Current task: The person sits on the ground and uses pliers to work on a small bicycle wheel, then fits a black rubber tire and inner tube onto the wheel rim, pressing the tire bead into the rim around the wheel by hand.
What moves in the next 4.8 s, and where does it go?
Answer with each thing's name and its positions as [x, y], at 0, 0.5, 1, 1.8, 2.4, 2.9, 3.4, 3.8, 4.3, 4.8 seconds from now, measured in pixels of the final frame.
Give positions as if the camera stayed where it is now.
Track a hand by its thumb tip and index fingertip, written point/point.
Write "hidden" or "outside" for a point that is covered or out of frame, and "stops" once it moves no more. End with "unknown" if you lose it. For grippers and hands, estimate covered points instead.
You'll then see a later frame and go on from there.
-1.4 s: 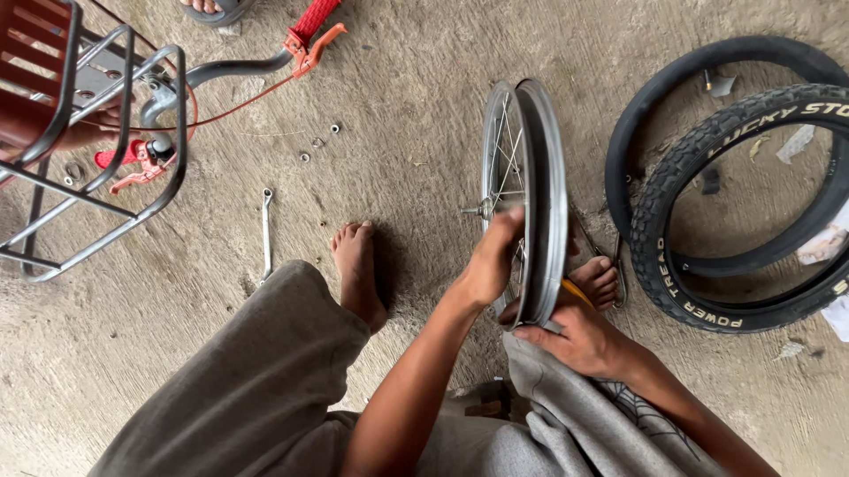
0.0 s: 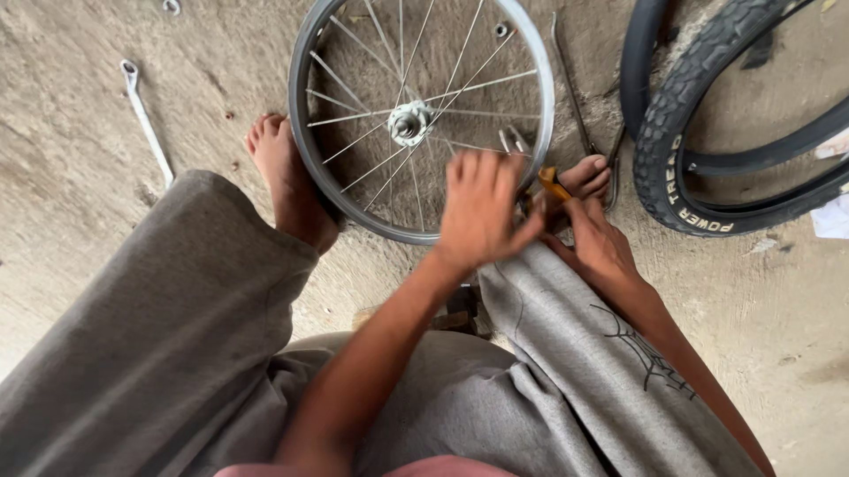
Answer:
small silver spoked bicycle wheel: [419, 113] [422, 100] [422, 100] [429, 99] [428, 101] [428, 103] [423, 104] [389, 116] [381, 119] [379, 125]
orange and black pliers: [547, 183] [633, 222] [617, 190] [606, 187] [595, 190] [586, 194] [583, 198] [564, 203] [555, 207] [554, 215]
left hand: [537, 211]/[525, 167] [627, 190]/[625, 186] [638, 175]/[623, 173] [523, 183]/[531, 138] [524, 180]/[532, 140] [534, 178]/[525, 153] [567, 191]/[520, 162] [563, 201]/[501, 172] [555, 206]/[497, 175] [556, 211]/[497, 178]
right hand: [546, 236]/[563, 201] [649, 270]/[639, 267] [636, 205]/[605, 205] [614, 220]/[626, 219] [604, 220]/[619, 213] [599, 223]/[613, 206] [576, 226]/[585, 202] [553, 225]/[562, 203] stops

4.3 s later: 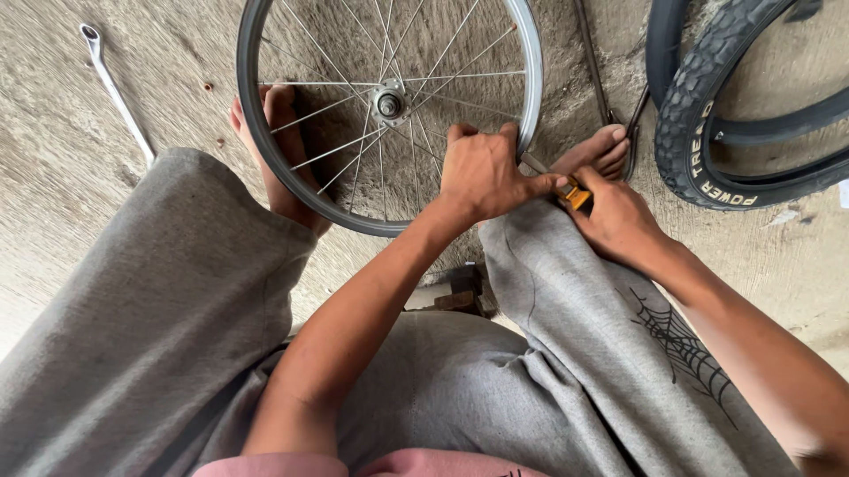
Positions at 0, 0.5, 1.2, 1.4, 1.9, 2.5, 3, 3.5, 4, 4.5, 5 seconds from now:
small silver spoked bicycle wheel: [389, 95] [386, 102] outside [580, 9] [571, 12] [545, 91] [589, 3] outside outside [531, 17] [526, 90]
orange and black pliers: [572, 192] [570, 201] [695, 234] [622, 230] [625, 215] hidden hidden hidden hidden hidden hidden
left hand: [568, 189]/[507, 156] [569, 193]/[508, 158] [626, 235]/[646, 128] [626, 235]/[690, 101] [652, 171]/[688, 108] outside outside [564, 187]/[551, 120] [564, 149]/[567, 98] [584, 192]/[600, 102] [536, 77]/[578, 38]
right hand: [566, 206]/[576, 183] [565, 210]/[575, 183] [585, 206]/[578, 173] [562, 219]/[566, 187] [559, 203]/[576, 157] [547, 297]/[532, 211] [533, 252]/[516, 209] [561, 191]/[552, 139] [605, 184]/[633, 101] [531, 238]/[538, 177] [529, 303]/[528, 260]

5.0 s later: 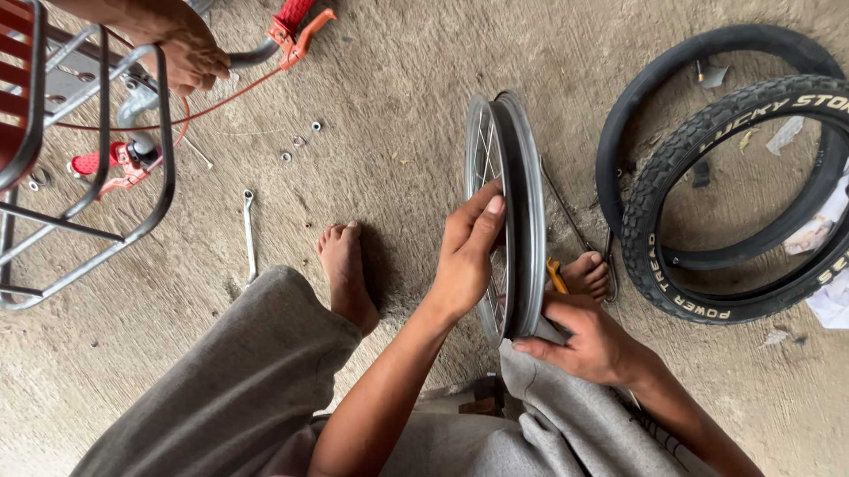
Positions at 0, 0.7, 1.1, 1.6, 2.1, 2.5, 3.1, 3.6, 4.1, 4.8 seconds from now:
small silver spoked bicycle wheel: [505, 215] [512, 169] [495, 163] [514, 194] [511, 216] [497, 227] [512, 225] [517, 198] [492, 190] [487, 202]
left hand: [497, 201]/[522, 186] [497, 238]/[506, 204] [488, 198]/[496, 164] [508, 186]/[505, 137] [509, 185]/[503, 136] [499, 172]/[502, 137] [491, 173]/[494, 153] [495, 136]/[498, 127] [467, 124]/[472, 114] [443, 152]/[414, 123]
right hand: [521, 350]/[519, 322] [550, 248]/[548, 171] [531, 282]/[521, 258] [518, 341]/[502, 307] [529, 301]/[520, 289] [539, 297]/[516, 228] [573, 233]/[545, 194] [556, 257]/[547, 210] [535, 292]/[520, 249] [533, 305]/[526, 285]

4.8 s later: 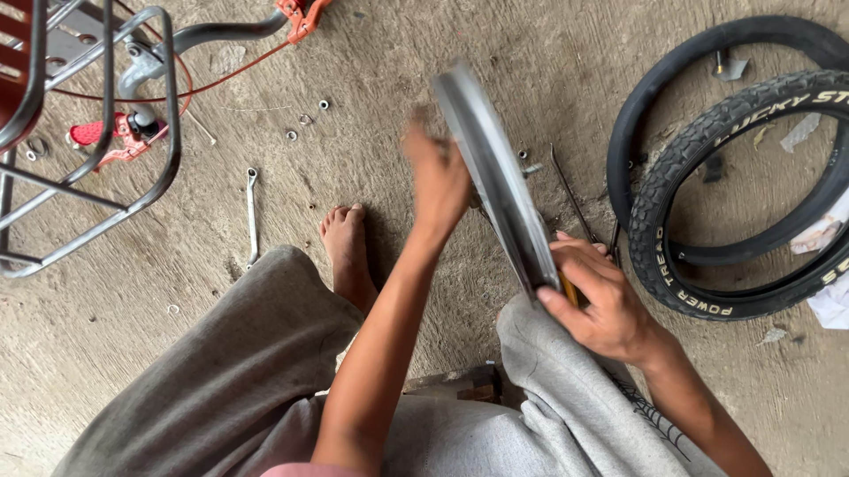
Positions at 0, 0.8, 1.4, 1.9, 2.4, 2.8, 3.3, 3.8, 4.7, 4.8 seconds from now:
small silver spoked bicycle wheel: [497, 186] [502, 226] [464, 172] [397, 96] [405, 118] [413, 127] [414, 133] [415, 147] [419, 96] [418, 95]
orange and black pliers: [568, 285] [548, 288] [534, 253] [518, 241] [499, 217] [509, 227] [513, 235] [511, 249] [524, 249] [525, 250]
left hand: [454, 133]/[426, 103] [455, 306]/[452, 262] [465, 261]/[448, 263] [449, 204]/[433, 191] [466, 214]/[455, 196] [475, 219]/[457, 210] [474, 225]/[460, 214] [467, 229]/[458, 224] [453, 194]/[433, 187] [452, 187]/[427, 185]
right hand: [540, 291]/[534, 271] [549, 288]/[581, 259] [526, 286]/[549, 256] [528, 289]/[525, 256] [524, 285]/[516, 241] [531, 288]/[527, 255] [529, 281]/[536, 245] [528, 282]/[541, 257] [530, 295]/[532, 251] [531, 294]/[531, 250]

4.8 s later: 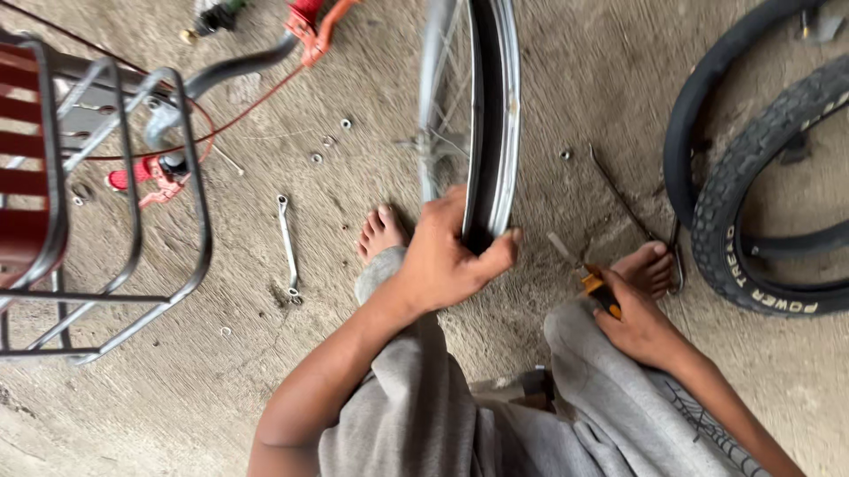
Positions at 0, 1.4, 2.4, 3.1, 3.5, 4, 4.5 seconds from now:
small silver spoked bicycle wheel: [467, 135] [519, 149] [528, 142] [510, 143] [510, 153] [507, 157] [508, 160]
orange and black pliers: [593, 281] [623, 276] [608, 307] [611, 301] [613, 311] [610, 320] [605, 317]
left hand: [514, 236]/[484, 234] [509, 242]/[486, 177] [541, 259]/[534, 193] [560, 269]/[548, 228] [560, 271]/[557, 237] [562, 276]/[554, 262] [564, 280]/[554, 264]
right hand: [595, 310]/[591, 261] [612, 302]/[602, 282] [613, 353]/[585, 299] [609, 339]/[610, 282] [613, 349]/[619, 288] [610, 358]/[607, 294] [605, 354]/[601, 294]

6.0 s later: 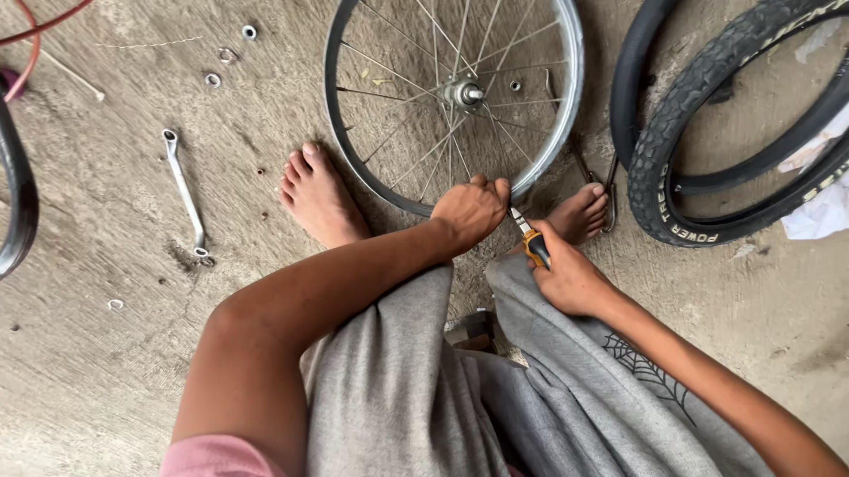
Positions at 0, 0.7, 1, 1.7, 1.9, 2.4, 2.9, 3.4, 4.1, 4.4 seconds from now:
small silver spoked bicycle wheel: [458, 90] [451, 63] [439, 68] [439, 65] [457, 47] [493, 30] [487, 39] [487, 56] [485, 113] [466, 82]
orange and black pliers: [532, 240] [546, 227] [535, 229] [543, 227] [572, 215] [534, 199] [528, 194] [528, 190] [543, 212] [543, 212]
left hand: [490, 204]/[488, 191] [491, 188]/[500, 162] [488, 185]/[493, 168] [496, 184]/[492, 174] [517, 188]/[500, 163] [524, 151]/[485, 96] [510, 131]/[458, 93] [526, 144]/[483, 101] [411, 86]/[409, 82] [371, 24]/[372, 31]
right hand: [542, 270]/[529, 224] [551, 261]/[545, 202] [539, 260]/[535, 209] [552, 261]/[538, 208] [575, 255]/[570, 194] [531, 234]/[534, 184] [526, 222]/[540, 173] [526, 219]/[538, 172] [616, 175]/[676, 134] [626, 185]/[672, 164]

